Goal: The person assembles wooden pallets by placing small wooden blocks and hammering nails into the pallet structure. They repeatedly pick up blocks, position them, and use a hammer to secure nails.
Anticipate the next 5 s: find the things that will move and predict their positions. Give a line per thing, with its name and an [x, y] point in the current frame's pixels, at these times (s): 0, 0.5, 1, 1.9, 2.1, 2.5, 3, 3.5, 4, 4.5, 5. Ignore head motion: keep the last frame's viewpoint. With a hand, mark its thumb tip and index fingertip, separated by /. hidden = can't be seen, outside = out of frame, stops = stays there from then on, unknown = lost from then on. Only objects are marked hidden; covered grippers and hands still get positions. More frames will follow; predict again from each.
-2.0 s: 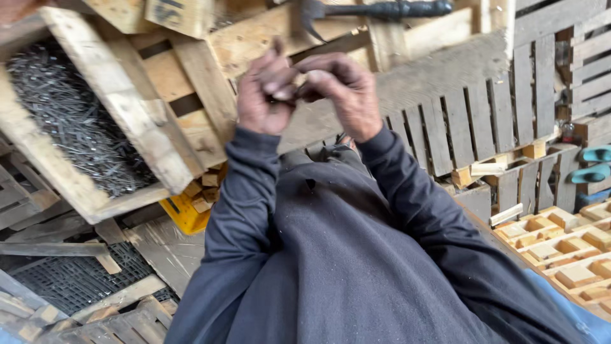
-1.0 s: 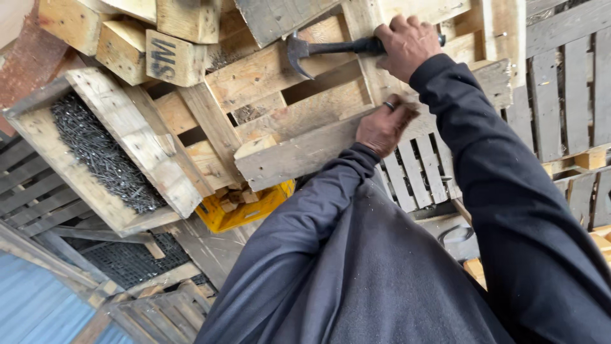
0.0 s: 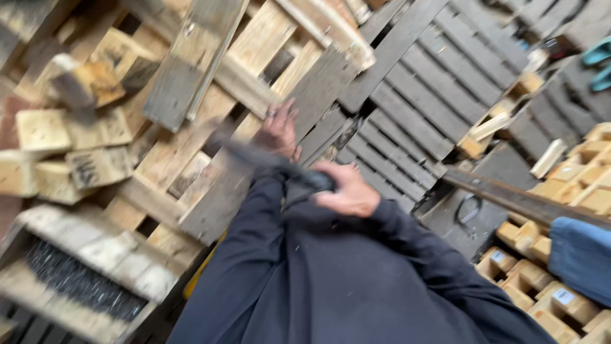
claw hammer with black handle: [272, 162] [365, 141] [361, 129] [384, 84] [364, 89] [399, 118] [357, 113] [434, 82] [456, 77] [470, 56] [461, 67]
weathered grey wooden plank: [291, 124] [278, 118] [278, 118] [278, 118] [278, 118] [270, 125] [268, 132] [259, 133] [261, 131] [258, 133] [258, 135]
handful of nails: hidden [267, 117] [332, 66] hidden hidden hidden hidden hidden [304, 76] stops
left hand: [303, 139]/[303, 114] [279, 113]/[273, 108] [340, 70]/[339, 65] [345, 76]/[345, 66] [342, 72]/[340, 66] [332, 94]/[313, 87] [327, 98]/[311, 88] [325, 89]/[314, 79] [311, 81]/[307, 75] [310, 75]/[303, 77] [303, 75]/[299, 67]
right hand: [318, 201]/[312, 173] [350, 183]/[352, 179] [348, 174]/[351, 170] [376, 143]/[377, 145] [367, 139]/[369, 149] [383, 159]/[380, 165] [355, 152]/[354, 158] [440, 145]/[422, 128] [505, 157]/[454, 118] [589, 120]/[535, 108] [472, 132]/[458, 100]

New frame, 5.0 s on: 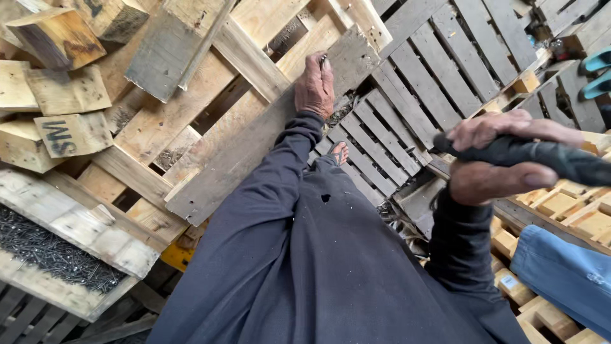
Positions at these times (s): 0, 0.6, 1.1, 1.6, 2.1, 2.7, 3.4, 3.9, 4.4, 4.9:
claw hammer with black handle: [568, 161] [381, 110] [374, 119] [387, 107] [470, 109] [379, 96] [405, 91] [336, 34] [249, 69] [249, 69]
weathered grey wooden plank: [272, 124] [268, 122] [268, 122] [268, 122] [266, 126] [266, 129] [261, 131] [247, 138] [247, 138] [275, 119]
handful of nails: [323, 60] [310, 61] [325, 50] [345, 53] [313, 51] [312, 47] [301, 39] hidden hidden hidden
left hand: [326, 62]/[323, 53] [324, 58]/[319, 64] [339, 52]/[336, 49] [348, 57]/[344, 49] [318, 51]/[316, 44] [315, 47]/[314, 46] [302, 39]/[297, 27] [244, 72]/[257, 71] [212, 130]/[226, 137] [288, 146]/[245, 105]
right hand: [508, 173]/[497, 133] [373, 145]/[370, 150] [367, 154]/[363, 157] [376, 144]/[373, 146] [413, 163]/[403, 140] [381, 120]/[382, 135] [383, 125]/[383, 134] [351, 75]/[370, 64] [300, 36]/[303, 37] [312, 133]/[316, 108]

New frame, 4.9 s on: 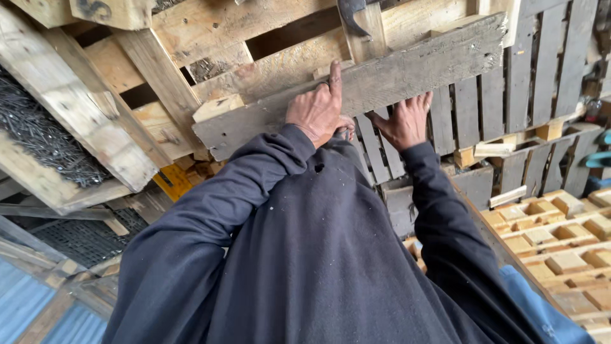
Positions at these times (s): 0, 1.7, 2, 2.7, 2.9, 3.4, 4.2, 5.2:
weathered grey wooden plank: [355, 88] [332, 107] [335, 104] [324, 106] [333, 104] [343, 92] [353, 92] [364, 76]
left hand: [351, 120]/[330, 57] [332, 101]/[323, 97] [333, 100]/[316, 95] [298, 80]/[297, 79] [296, 72]/[302, 76] [341, 106]/[319, 60] [342, 106]/[318, 58] [341, 112]/[323, 60]

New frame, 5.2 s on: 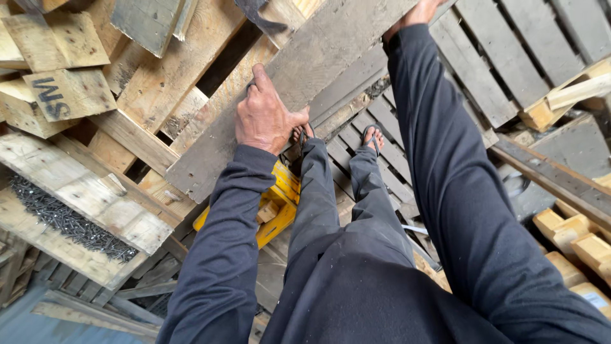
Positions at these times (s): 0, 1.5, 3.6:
claw hammer with black handle: [258, 11] hidden [354, 56]
weathered grey wooden plank: [310, 59] [277, 99] [286, 84]
left hand: [308, 108]/[256, 63] [256, 83]/[258, 83] [288, 75]/[280, 68]
right hand: outside [320, 78]/[293, 95] [349, 57]/[361, 56]

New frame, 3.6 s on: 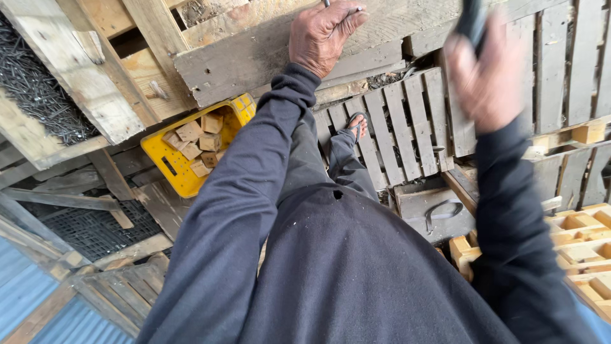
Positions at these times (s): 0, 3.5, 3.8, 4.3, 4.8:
claw hammer with black handle: [471, 19] [348, 157] [345, 140] [375, 103] [373, 104]
weathered grey wooden plank: [358, 27] hidden [343, 34] [366, 24] [366, 24]
handful of nails: hidden hidden hidden outside [325, 46]
right hand: [456, 21]/[458, 28] [355, 135]/[348, 148] [348, 133]/[339, 150] [355, 128]/[351, 143] [358, 136]/[358, 143]

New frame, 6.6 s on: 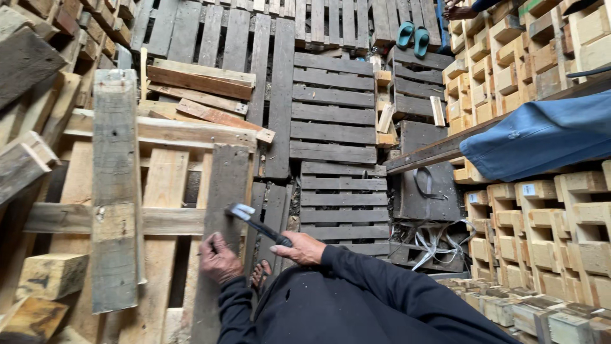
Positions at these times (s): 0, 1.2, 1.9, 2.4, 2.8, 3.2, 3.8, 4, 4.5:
claw hammer with black handle: [263, 229] [259, 225] [204, 233] [198, 244] stops
left hand: [217, 233]/[217, 236] [201, 251]/[196, 248] [216, 245]/[214, 243] [213, 240]/[211, 240] [213, 238]/[209, 235] [216, 240]/[211, 236] [213, 246]/[209, 244] stops
right hand: [272, 249]/[284, 250] [267, 249]/[274, 246] [233, 250]/[232, 225] [276, 285]/[289, 253] [235, 254]/[222, 237] [239, 245]/[226, 234] [236, 254]/[225, 241] [254, 219]/[248, 199] [311, 201]/[264, 181]

